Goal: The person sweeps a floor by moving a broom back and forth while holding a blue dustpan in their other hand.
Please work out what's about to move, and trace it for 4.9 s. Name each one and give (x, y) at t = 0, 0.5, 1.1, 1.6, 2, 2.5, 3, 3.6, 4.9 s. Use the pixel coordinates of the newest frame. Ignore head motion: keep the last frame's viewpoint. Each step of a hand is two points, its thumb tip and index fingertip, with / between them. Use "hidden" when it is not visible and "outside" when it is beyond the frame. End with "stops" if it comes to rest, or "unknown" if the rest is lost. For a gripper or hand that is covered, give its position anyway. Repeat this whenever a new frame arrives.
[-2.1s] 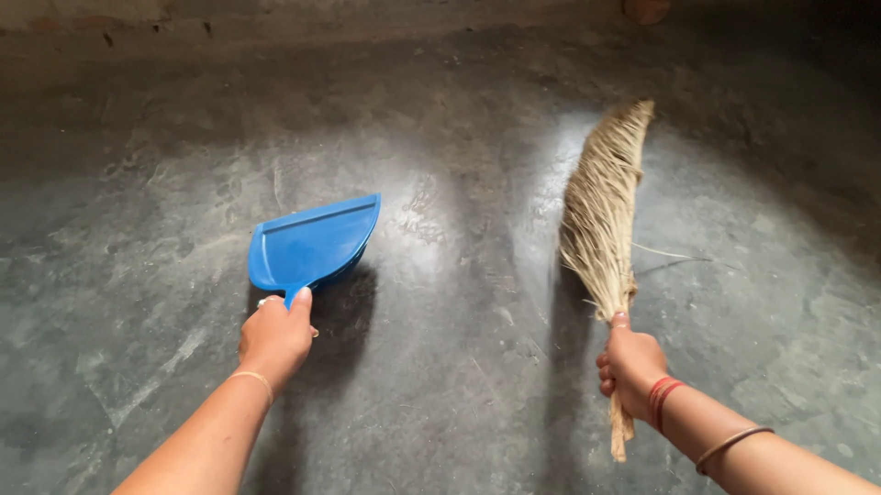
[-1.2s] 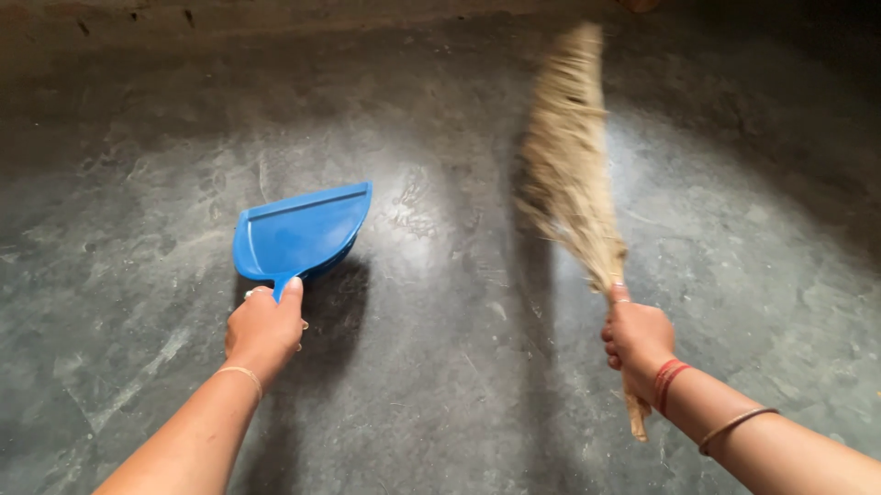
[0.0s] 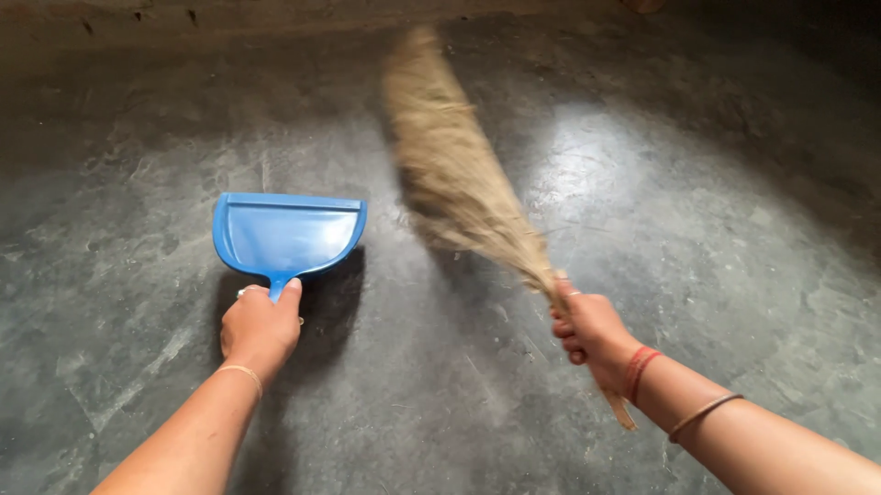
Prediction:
blue plastic dustpan: (288, 238) (315, 238) (278, 244) (268, 235) (281, 244) (261, 248) (255, 233) (270, 227) (274, 239)
straw hand broom: (475, 203) (631, 240) (469, 228) (469, 206) (616, 240) (469, 229) (409, 212) (604, 231) (635, 243)
left hand: (293, 282)/(278, 307) (305, 283)/(298, 308) (279, 285)/(260, 311) (289, 279)/(280, 314) (285, 279)/(287, 319) (264, 286)/(270, 328) (281, 283)/(270, 313) (277, 280)/(271, 298) (275, 295)/(260, 309)
right hand: (563, 278)/(558, 315) (651, 309)/(632, 340) (521, 304)/(524, 344) (560, 282)/(559, 324) (619, 311)/(598, 341) (496, 305)/(496, 346) (514, 281)/(515, 325) (612, 300)/(593, 341) (638, 312)/(611, 330)

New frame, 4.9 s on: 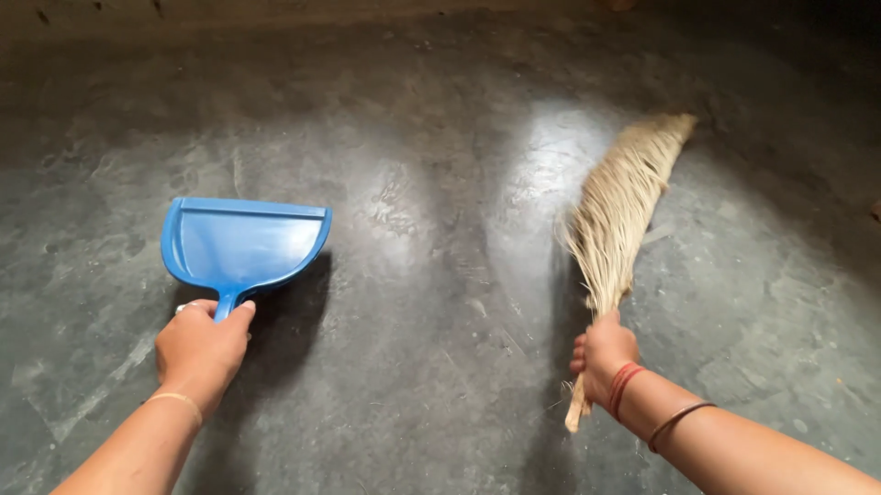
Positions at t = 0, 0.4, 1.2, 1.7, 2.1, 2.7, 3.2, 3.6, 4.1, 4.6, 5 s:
straw hand broom: (611, 241) (537, 235) (491, 196) (537, 221) (386, 231) (537, 204) (460, 213) (345, 221) (507, 199) (474, 219) (386, 206)
left hand: (246, 304)/(231, 319) (234, 296)/(223, 320) (242, 291)/(243, 329) (256, 297)/(251, 325) (248, 291)/(251, 330) (257, 316)/(245, 317) (247, 321)/(230, 323) (234, 297)/(230, 314) (242, 293)/(240, 308) (243, 299)/(235, 314) (246, 293)/(231, 305)
right hand: (615, 309)/(590, 328) (550, 311)/(530, 342) (555, 275)/(549, 310) (571, 291)/(563, 327) (471, 296)/(491, 337) (574, 280)/(570, 317) (513, 288)/(524, 327) (451, 276)/(475, 317) (557, 278)/(549, 311) (517, 301)/(523, 337) (492, 274)/(513, 308)

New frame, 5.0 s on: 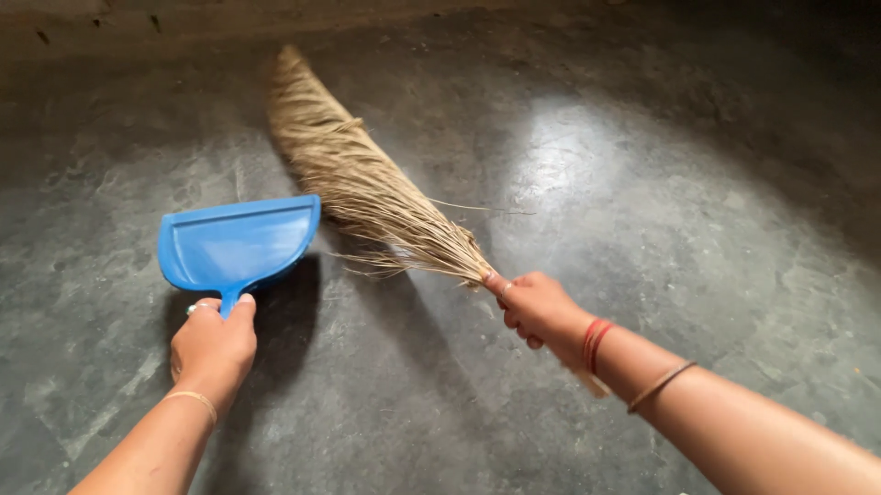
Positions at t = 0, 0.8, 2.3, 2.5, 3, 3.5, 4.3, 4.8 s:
blue plastic dustpan: (238, 246) (244, 253) (250, 254) (254, 255) (278, 253) (228, 251) (264, 246) (261, 249)
straw hand broom: (383, 209) (475, 229) (387, 236) (368, 236) (562, 209) (481, 238) (552, 207) (484, 231)
left hand: (246, 298)/(231, 310) (257, 306)/(248, 320) (244, 305)/(261, 319) (246, 311)/(261, 322) (270, 314)/(281, 326) (249, 311)/(256, 328) (264, 313)/(268, 316) (266, 314)/(271, 322)
right hand: (489, 274)/(511, 306) (529, 312)/(541, 350) (477, 307)/(499, 348) (476, 304)/(497, 346) (607, 288)/(608, 331) (526, 321)/(529, 363) (601, 293)/(591, 330) (524, 310)/(527, 352)

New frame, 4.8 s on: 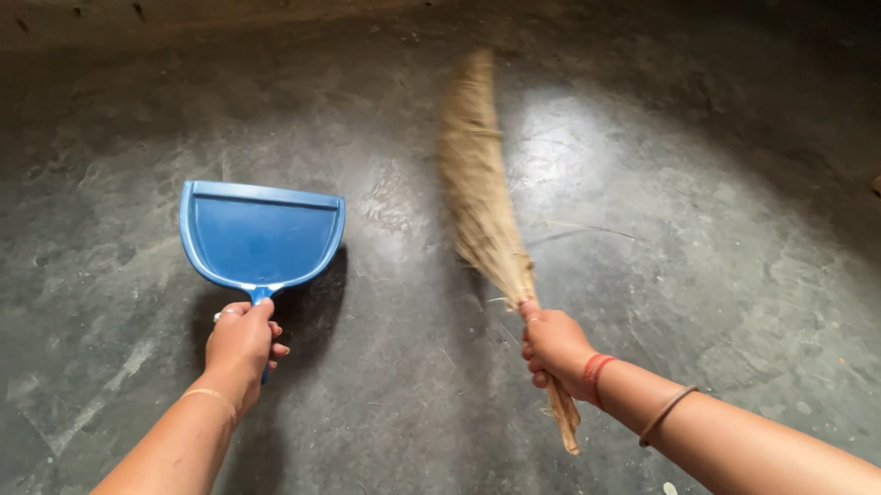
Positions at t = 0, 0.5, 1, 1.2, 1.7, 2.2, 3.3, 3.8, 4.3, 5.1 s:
blue plastic dustpan: (262, 238) (249, 229) (276, 240) (281, 239) (237, 232) (241, 232) (262, 236) (283, 240) (274, 244) (252, 252)
straw hand broom: (485, 220) (396, 205) (615, 204) (593, 214) (395, 214) (489, 191) (376, 217) (581, 204) (512, 223) (557, 160)
left hand: (267, 303)/(272, 310) (253, 294)/(260, 305) (269, 298)/(279, 315) (274, 295)/(283, 314) (234, 286)/(249, 305) (246, 291)/(238, 305) (262, 294)/(260, 318) (282, 296)/(277, 316) (273, 299)/(269, 320) (271, 296)/(263, 335)
right hand: (524, 298)/(527, 339) (499, 269)/(512, 309) (640, 277)/(627, 317) (609, 286)/(604, 322) (480, 289)/(502, 326) (570, 271)/(561, 318) (469, 285)/(486, 328) (600, 290)/(583, 329) (537, 302)/(535, 345) (596, 267)/(605, 281)

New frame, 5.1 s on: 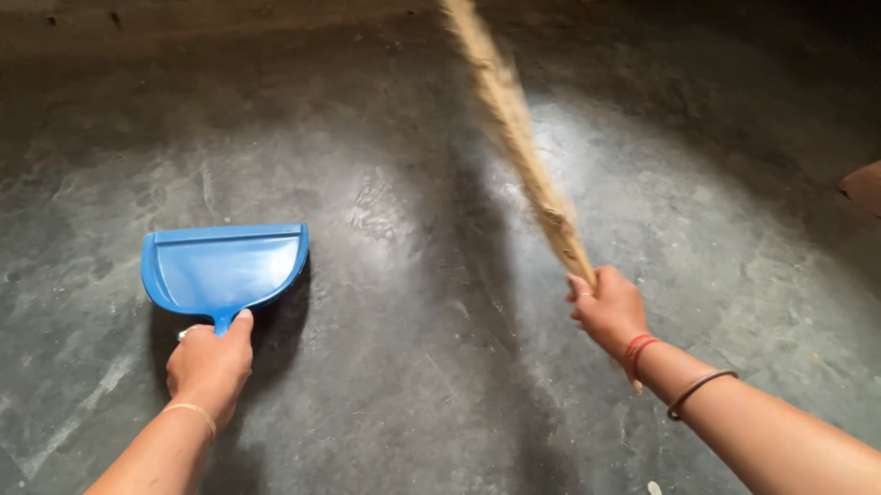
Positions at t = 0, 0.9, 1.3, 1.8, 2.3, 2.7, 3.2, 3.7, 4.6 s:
blue plastic dustpan: (226, 269) (229, 267) (233, 263) (242, 263) (232, 263) (243, 253) (241, 254) (231, 254) (233, 257)
straw hand broom: (530, 172) (371, 233) (494, 201) (534, 228) (435, 214) (556, 194) (483, 231) (442, 204) (397, 228)
left hand: (246, 313)/(239, 354) (223, 302)/(239, 353) (218, 294)/(242, 343) (224, 297)/(246, 343) (205, 291)/(238, 340) (197, 291)/(236, 329) (194, 288)/(234, 329) (199, 287)/(230, 326) (206, 288)/(239, 335)
right hand: (571, 276)/(580, 289) (444, 309)/(455, 347) (542, 277)/(538, 316) (554, 298)/(551, 341) (502, 289)/(503, 327) (571, 280)/(562, 311) (505, 304)/(505, 341) (521, 280)/(523, 315) (464, 300)/(477, 333)

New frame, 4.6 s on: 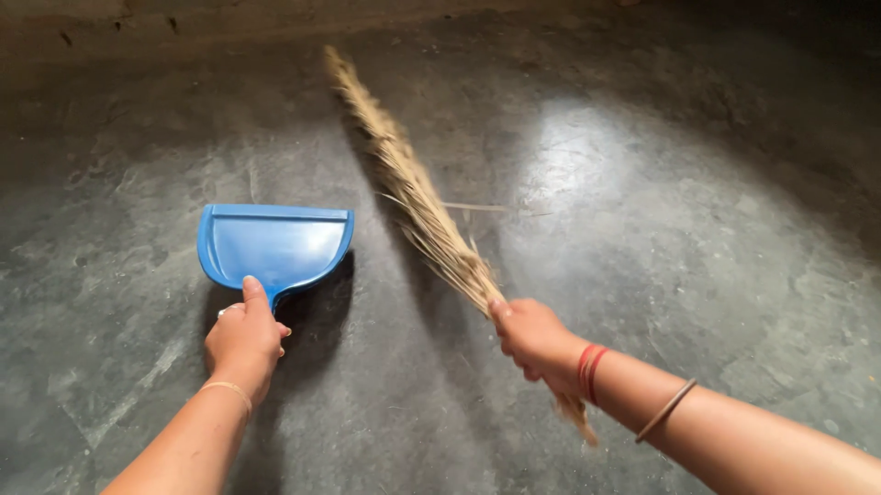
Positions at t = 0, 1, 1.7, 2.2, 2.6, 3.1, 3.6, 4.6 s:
blue plastic dustpan: (274, 250) (254, 253) (247, 245) (269, 244) (260, 244) (267, 241) (240, 244) (250, 239)
straw hand broom: (431, 227) (501, 229) (530, 196) (488, 229) (422, 210) (570, 219) (415, 231) (497, 228)
left hand: (249, 279)/(277, 326) (244, 279)/(277, 330) (246, 278)/(276, 330) (254, 288)/(276, 325) (252, 287)/(270, 324) (271, 288)/(280, 329) (269, 296)/(254, 312) (272, 293)/(266, 316)
right hand: (496, 301)/(508, 335) (537, 298)/(542, 337) (573, 267)/(575, 305) (526, 304)/(531, 341) (510, 284)/(521, 318) (605, 277)/(610, 324) (487, 298)/(499, 332) (531, 299)/(534, 333)

